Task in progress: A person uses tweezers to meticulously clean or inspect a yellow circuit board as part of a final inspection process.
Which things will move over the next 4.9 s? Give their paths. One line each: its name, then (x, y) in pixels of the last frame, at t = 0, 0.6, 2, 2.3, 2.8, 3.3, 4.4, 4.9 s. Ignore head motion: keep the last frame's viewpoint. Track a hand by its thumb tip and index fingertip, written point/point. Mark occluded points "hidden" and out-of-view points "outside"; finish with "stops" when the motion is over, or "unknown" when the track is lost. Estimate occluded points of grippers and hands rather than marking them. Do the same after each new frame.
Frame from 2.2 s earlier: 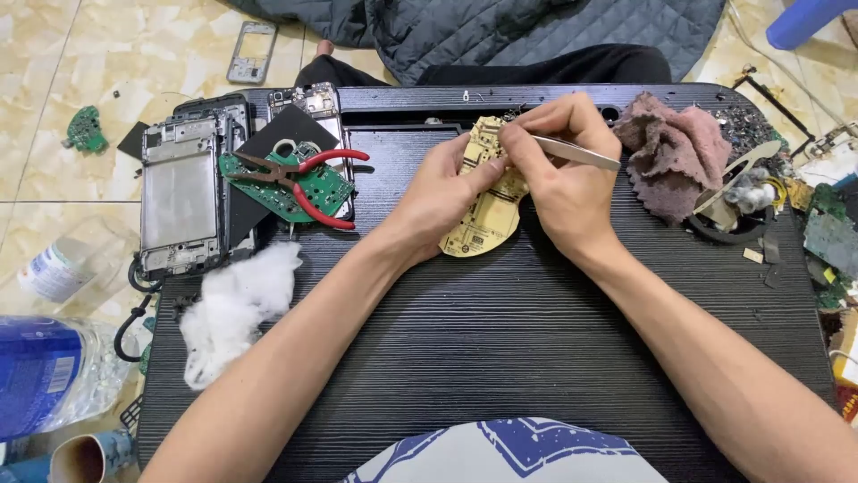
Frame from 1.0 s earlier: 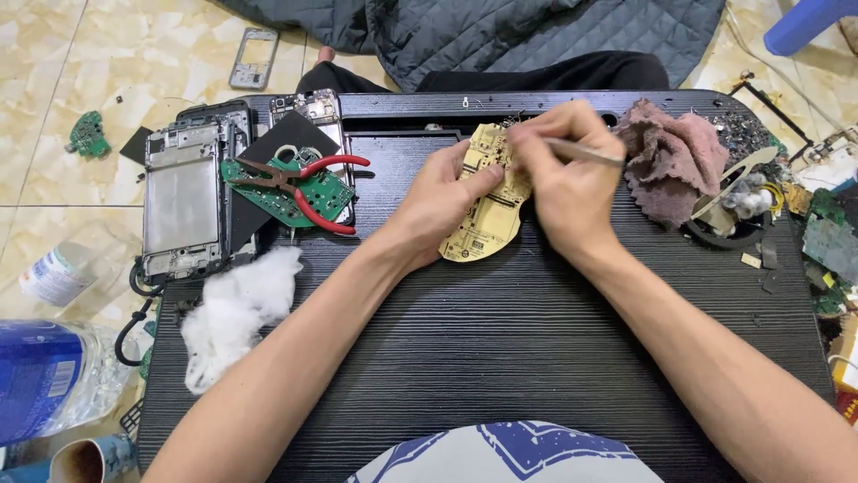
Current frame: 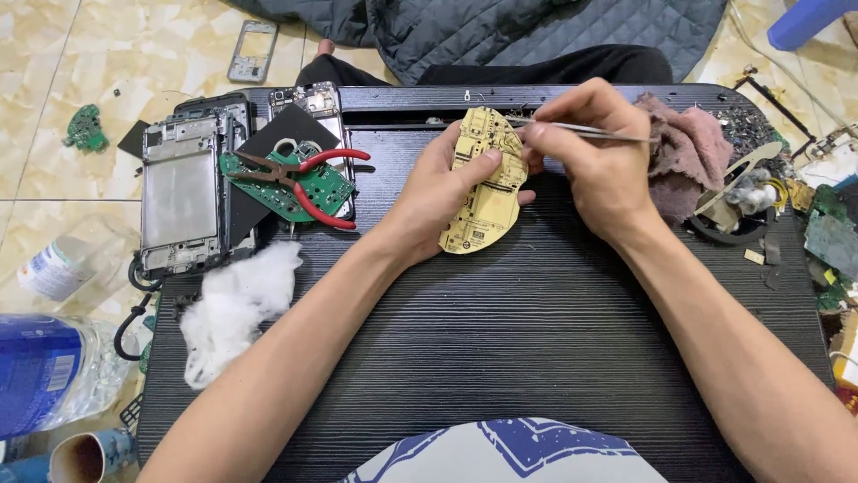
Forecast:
metal tweezers: (579, 130) (557, 160) (525, 187) (535, 175) (557, 144) (542, 164) (527, 176) (561, 164)
left hand: (497, 154)/(506, 131) (494, 162)/(491, 125) (485, 156)/(488, 124) (507, 153)/(466, 124) (492, 153)/(473, 113) (479, 163)/(476, 121) (488, 158)/(485, 112) (487, 156)/(475, 115)
right hand: (535, 132)/(544, 118) (502, 148)/(513, 138) (482, 150)/(494, 160) (486, 144)/(497, 150) (498, 137)/(508, 137) (488, 156)/(500, 148) (481, 148)/(492, 161) (504, 153)/(517, 143)

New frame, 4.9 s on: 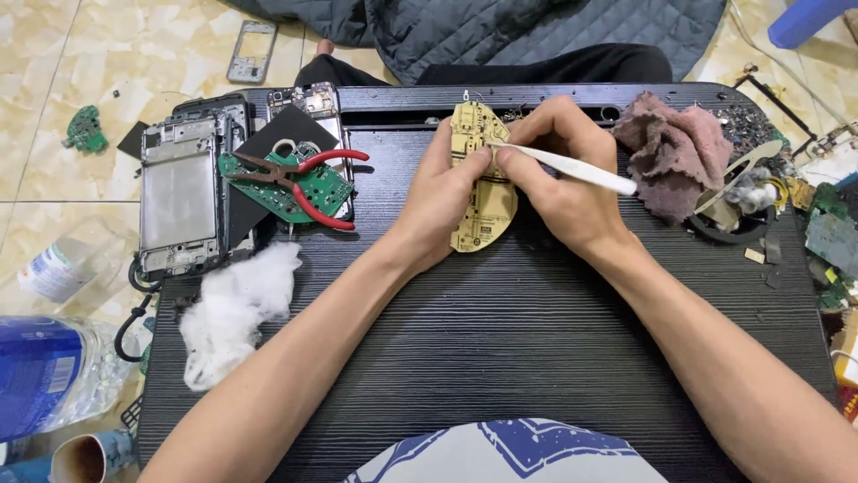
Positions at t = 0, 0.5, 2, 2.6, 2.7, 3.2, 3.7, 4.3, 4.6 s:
yellow circuit board: (483, 178) (488, 181) (493, 196) (492, 198) (493, 199) (494, 207) (485, 179) (478, 187) (477, 188)
metal tweezers: (559, 164) (553, 162) (574, 133) (575, 134) (574, 134) (575, 139) (558, 151) (522, 184) (515, 188)
left hand: (485, 156)/(473, 115) (492, 159)/(482, 108) (500, 168)/(521, 144) (502, 171)/(523, 143) (501, 173)/(522, 146) (505, 180)/(524, 154) (486, 159)/(481, 116) (478, 163)/(466, 117) (479, 164)/(480, 124)
right hand: (502, 153)/(516, 143) (493, 152)/(508, 148) (535, 154)/(544, 135) (539, 153)/(552, 136) (538, 153)/(552, 139) (534, 158)/(546, 147) (504, 140)/(513, 129) (476, 160)/(487, 153) (471, 160)/(481, 154)

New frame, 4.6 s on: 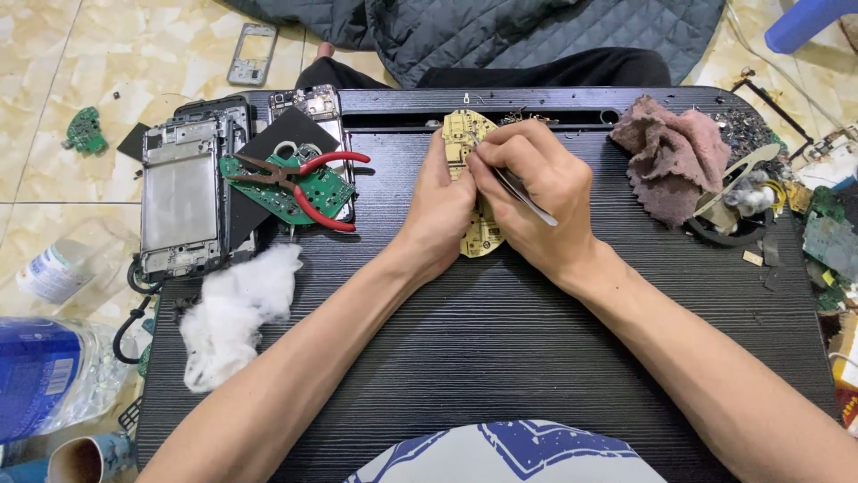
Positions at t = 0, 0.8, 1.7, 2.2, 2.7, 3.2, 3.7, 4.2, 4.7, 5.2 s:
yellow circuit board: (477, 189) (483, 179) (452, 177) (434, 152) (431, 147) (429, 148) (429, 149) (430, 155) (448, 188) (438, 163)
metal tweezers: (515, 189) (542, 177) (477, 205) (469, 209) (466, 215) (466, 209) (465, 215) (481, 207) (491, 195) (481, 214)
left hand: (479, 165)/(480, 125) (464, 142)/(494, 108) (408, 116)/(466, 105) (393, 117)/(452, 115) (391, 122)/(451, 120) (386, 123)/(450, 119) (391, 124)/(451, 126) (391, 124)/(461, 122) (388, 123)/(448, 114) (392, 130)/(450, 121)
right hand: (470, 161)/(481, 155) (493, 158)/(499, 143) (449, 197)/(455, 166) (444, 200)/(436, 172) (440, 202)/(431, 181) (441, 195)/(430, 177) (439, 203)/(432, 181) (447, 180)/(435, 173) (454, 172)/(454, 141) (447, 181)/(454, 177)

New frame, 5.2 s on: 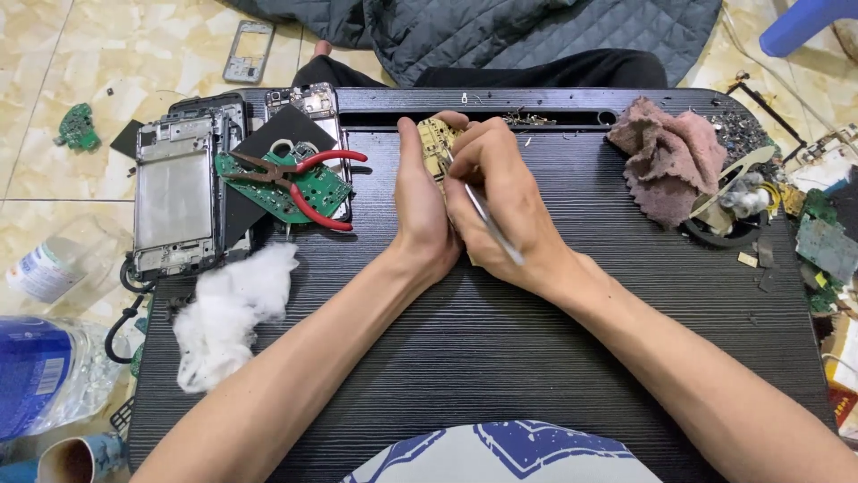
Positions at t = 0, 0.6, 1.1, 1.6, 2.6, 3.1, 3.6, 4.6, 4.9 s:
yellow circuit board: (438, 161) (449, 196) (444, 186) (443, 160) (449, 200) (444, 183) (432, 175) (421, 177) (426, 182)
metal tweezers: (483, 212) (497, 191) (491, 202) (481, 219) (492, 223) (483, 190) (456, 160) (431, 178) (437, 171)
left hand: (393, 128)/(451, 119) (389, 123)/(456, 115) (395, 119)/(459, 114) (399, 117)/(470, 117) (401, 128)/(466, 132) (371, 122)/(434, 113) (346, 125)/(402, 112) (349, 126)/(406, 123) (355, 118)/(415, 116)
right hand: (448, 179)/(456, 175) (442, 187)/(460, 160) (440, 167)/(459, 174) (444, 169)/(454, 190) (434, 174)/(449, 194) (455, 178)/(456, 157) (480, 169)/(455, 156) (440, 184)/(441, 188) (452, 180)/(448, 179)

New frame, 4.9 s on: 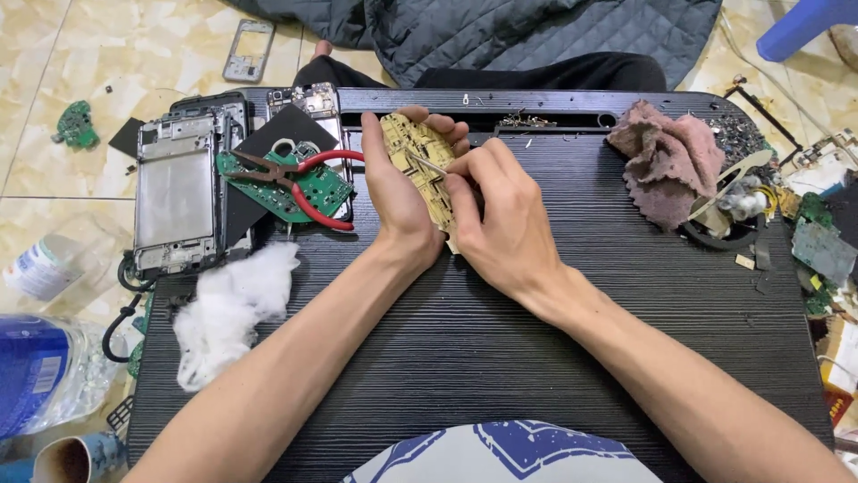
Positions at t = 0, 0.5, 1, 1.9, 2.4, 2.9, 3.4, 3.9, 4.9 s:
yellow circuit board: (426, 181) (440, 189) (440, 188) (439, 186) (445, 188) (447, 191) (444, 186) (451, 184) (451, 190)
metal tweezers: (437, 170) (456, 166) (450, 165) (449, 166) (454, 160) (457, 158) (455, 163) (468, 157) (457, 157)
left hand: (355, 117)/(416, 116) (382, 112)/(445, 110) (386, 115)/(446, 117) (383, 114)/(439, 121) (390, 109)/(448, 116) (401, 109)/(463, 115) (391, 108)/(450, 115) (395, 110)/(464, 107) (398, 110)/(468, 119)
right hand: (452, 179)/(449, 179) (468, 166)/(463, 169) (463, 171)/(456, 167) (460, 172)/(455, 168) (466, 159)/(464, 159) (464, 159)/(465, 160) (461, 164)/(459, 164) (468, 157)/(467, 154) (462, 157)/(463, 157)

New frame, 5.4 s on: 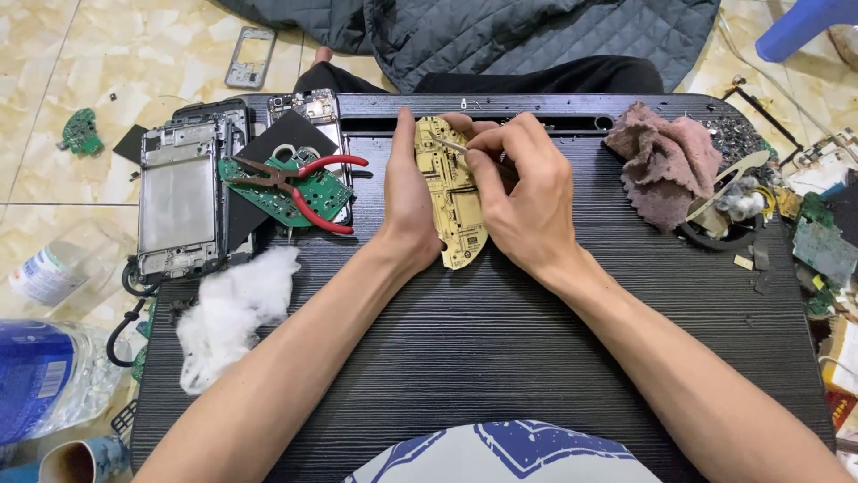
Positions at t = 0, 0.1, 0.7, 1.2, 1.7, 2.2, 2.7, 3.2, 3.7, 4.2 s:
yellow circuit board: (452, 190) (453, 191) (451, 178) (449, 181) (451, 187) (444, 185) (442, 181) (441, 173) (443, 175) (443, 181)
metal tweezers: (463, 150) (470, 144) (500, 131) (485, 150) (483, 158) (480, 147) (466, 157) (473, 160) (465, 155) (479, 170)
left hand: (398, 109)/(467, 117) (394, 107)/(468, 113) (376, 104)/(464, 102) (377, 103)/(455, 110) (377, 106)/(462, 119) (371, 106)/(446, 117) (366, 106)/(430, 118) (371, 119)/(429, 123) (370, 114)/(428, 120) (355, 112)/(434, 118)
right hand: (467, 149)/(466, 151) (477, 145)/(474, 145) (512, 138)/(513, 130) (493, 156)/(491, 148) (485, 157)/(488, 158) (485, 145)/(481, 145) (478, 159)/(472, 169) (473, 160)/(465, 174) (468, 163)/(462, 171) (468, 172)/(465, 159)

